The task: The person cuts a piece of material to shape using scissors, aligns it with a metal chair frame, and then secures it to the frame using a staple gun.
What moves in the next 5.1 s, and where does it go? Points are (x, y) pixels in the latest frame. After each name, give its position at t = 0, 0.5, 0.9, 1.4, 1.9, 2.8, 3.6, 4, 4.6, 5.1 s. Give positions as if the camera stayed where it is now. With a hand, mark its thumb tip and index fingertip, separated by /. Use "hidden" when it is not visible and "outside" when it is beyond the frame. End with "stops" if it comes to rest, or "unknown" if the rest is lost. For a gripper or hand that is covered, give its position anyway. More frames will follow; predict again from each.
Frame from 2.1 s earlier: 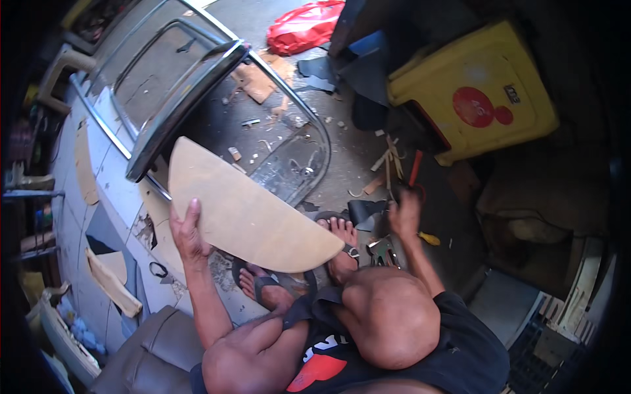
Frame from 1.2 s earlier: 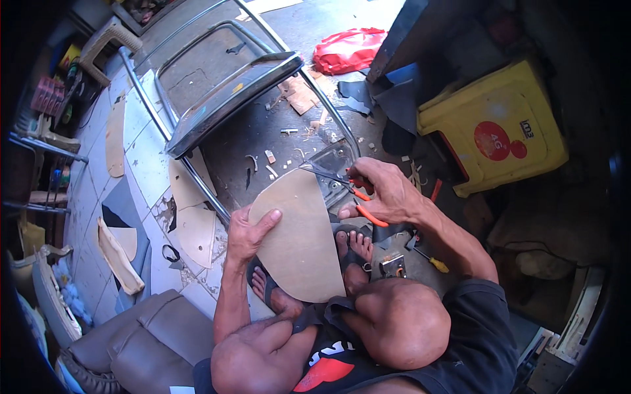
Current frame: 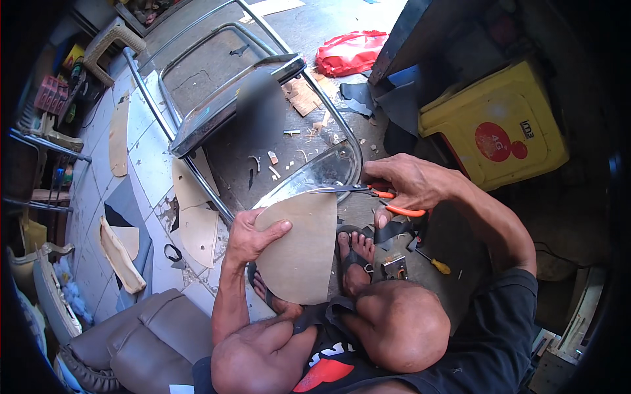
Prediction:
curved plywood panel: (299, 246) (298, 246) (293, 245) (298, 246) (301, 246) (310, 249) (269, 225) (293, 197) (304, 196) (311, 195)
orange-handled scissors: (373, 194) (367, 197) (353, 202) (369, 196) (373, 194) (373, 186) (395, 165) (430, 223) (431, 227) (433, 231)
left hand: (288, 223)/(287, 215) (286, 223)/(286, 216) (282, 222)/(284, 214) (287, 225)/(287, 218) (291, 225)/(291, 219) (305, 231)/(305, 223) (243, 210)/(248, 201) (249, 240)/(252, 229) (270, 238)/(278, 240) (286, 201)/(271, 187)
right hand: (375, 227)/(387, 183) (370, 231)/(369, 189) (346, 236)/(356, 197) (369, 229)/(381, 186) (374, 223)/(386, 185) (380, 221)/(382, 172) (396, 170)/(411, 158) (431, 228)/(434, 228) (354, 164)/(362, 154) (357, 166)/(373, 147)

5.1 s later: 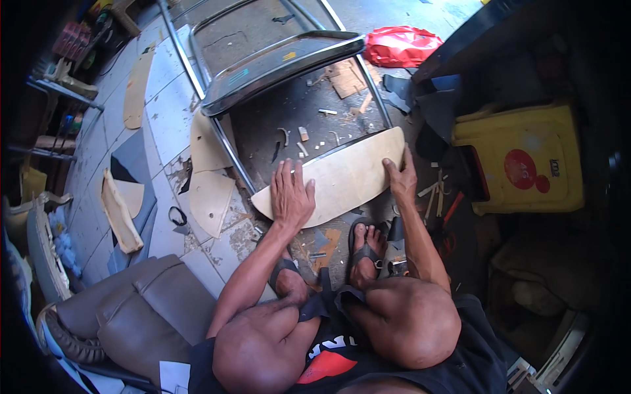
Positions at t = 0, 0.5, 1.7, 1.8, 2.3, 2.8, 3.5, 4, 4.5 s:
left hand: (309, 181)/(297, 165) (306, 176)/(297, 172) (306, 175)/(298, 164) (307, 175)/(298, 166) (307, 172)/(299, 166) (307, 168)/(297, 161) (305, 181)/(295, 174) (302, 187)/(293, 181) (304, 172)/(295, 165)
right hand: (386, 160)/(404, 145) (377, 164)/(400, 149) (331, 159)/(334, 148) (332, 157)/(333, 147) (330, 155)/(335, 153) (330, 151)/(332, 150) stops

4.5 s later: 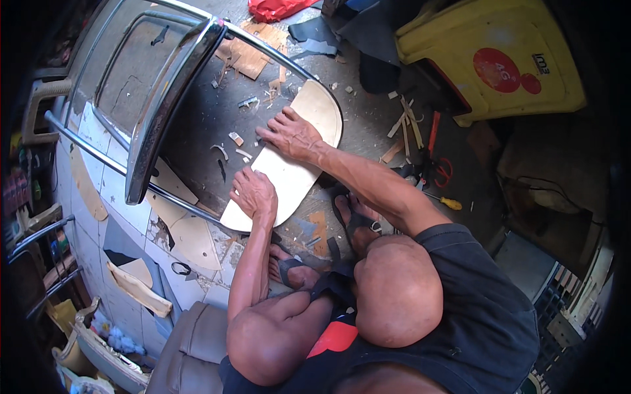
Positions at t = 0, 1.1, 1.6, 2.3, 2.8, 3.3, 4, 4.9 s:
curved plywood panel: (284, 164) (283, 164) (284, 166) (284, 166) (287, 164) (285, 155) (288, 152) (257, 140)
orange-handled scissors: (437, 167) (437, 167) (437, 167) (437, 167) (437, 167) (437, 167) (430, 161) (387, 191)
left hand: (258, 171)/(248, 167) (258, 172)/(251, 169) (259, 172)/(251, 169) (258, 173)/(250, 170) (270, 167)/(248, 163) (271, 166)/(251, 162) (270, 165)/(249, 161) (280, 185)/(267, 159)
right hand: (268, 140)/(270, 135) (269, 138)/(274, 133) (270, 138)/(274, 132) (269, 137)/(273, 131) (268, 137)/(274, 132) (327, 109)/(332, 94) (422, 160)/(435, 148) (379, 206)/(387, 194)

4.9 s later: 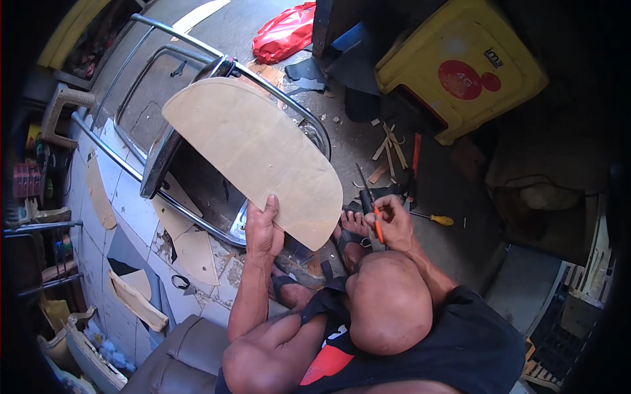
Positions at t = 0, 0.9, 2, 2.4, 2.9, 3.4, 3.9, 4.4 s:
curved plywood panel: (256, 158) (235, 169) (235, 176) (237, 175) (242, 177) (245, 177) (248, 179) (270, 178)
orange-handled scissors: (373, 205) (344, 204) (339, 207) (339, 204) (337, 203) (336, 202) (337, 204) (401, 179)
left hand: (273, 194)/(265, 176) (247, 200)/(241, 177) (253, 212)/(240, 187) (255, 214)/(242, 188) (259, 217)/(248, 190) (263, 218)/(253, 192) (267, 221)/(259, 195) (249, 222)/(240, 200)
right hand: (365, 218)/(374, 209) (333, 219)/(338, 199) (329, 221)/(336, 208) (328, 220)/(346, 208) (329, 221)/(336, 203) (327, 219)/(343, 208) (328, 219)/(347, 214) (396, 184)/(406, 178)

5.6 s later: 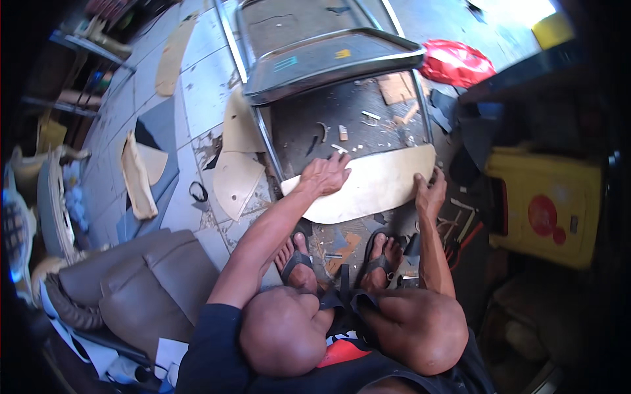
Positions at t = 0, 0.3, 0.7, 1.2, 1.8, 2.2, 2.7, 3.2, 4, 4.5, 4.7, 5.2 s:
curved plywood panel: (363, 184) (366, 184) (367, 182) (363, 181) (364, 178) (364, 178) (365, 179) (364, 179) (369, 183) (376, 181) (371, 182) (367, 184)
chrome metal chair frame: (330, 74) (330, 74) (330, 74) (330, 74) (330, 74) (330, 74) (330, 74) (328, 69) (339, 73) (343, 66) (337, 69) (331, 75)
left hand: (349, 170)/(344, 159) (350, 168)/(344, 161) (348, 166)/(342, 161) (343, 171)/(339, 162) (340, 167)/(338, 155) (337, 167)/(337, 156) (342, 165)/(338, 152) (350, 169)/(337, 159) (363, 171)/(343, 158) (368, 173)/(352, 157) (371, 172)/(355, 158) (356, 169)/(348, 161)
right hand: (419, 176)/(435, 167) (421, 174)/(431, 172) (419, 169)/(427, 175) (411, 166)/(424, 175) (408, 164)/(417, 179) (407, 164)/(412, 177) (411, 162)/(415, 175) (408, 163)/(414, 175) (414, 162)/(415, 171) (428, 164)/(422, 171) (426, 165)/(421, 177) (422, 168)/(419, 184)

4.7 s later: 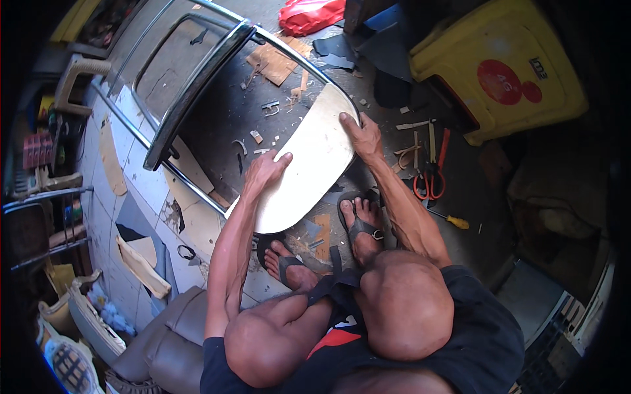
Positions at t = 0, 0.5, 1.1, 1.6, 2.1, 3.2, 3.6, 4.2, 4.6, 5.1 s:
curved plywood panel: (303, 163) (306, 165) (311, 159) (314, 127) (287, 86) (326, 94) (325, 95) (308, 84) (297, 87) (309, 81)
chrome metal chair frame: (202, 98) (208, 103) (205, 96) (204, 60) (179, 29) (194, 30) (205, 33) (178, 25) (175, 32) (183, 27)
red-handled bar clamp: hidden hidden hidden hidden hidden hidden (557, 217) (444, 135) (442, 147) (412, 176)
left hand: (294, 156)/(280, 151) (290, 158)/(284, 155) (293, 153)/(290, 153) (295, 125)/(296, 130) (272, 75)/(275, 85) (315, 78)/(317, 86) (322, 70)/(323, 78) (300, 63)/(306, 75) (293, 57)/(304, 75) (306, 59)/(310, 72)
right hand: (342, 115)/(351, 128) (343, 119)/(355, 135) (395, 123)/(380, 132) (451, 132)/(445, 134) unknown

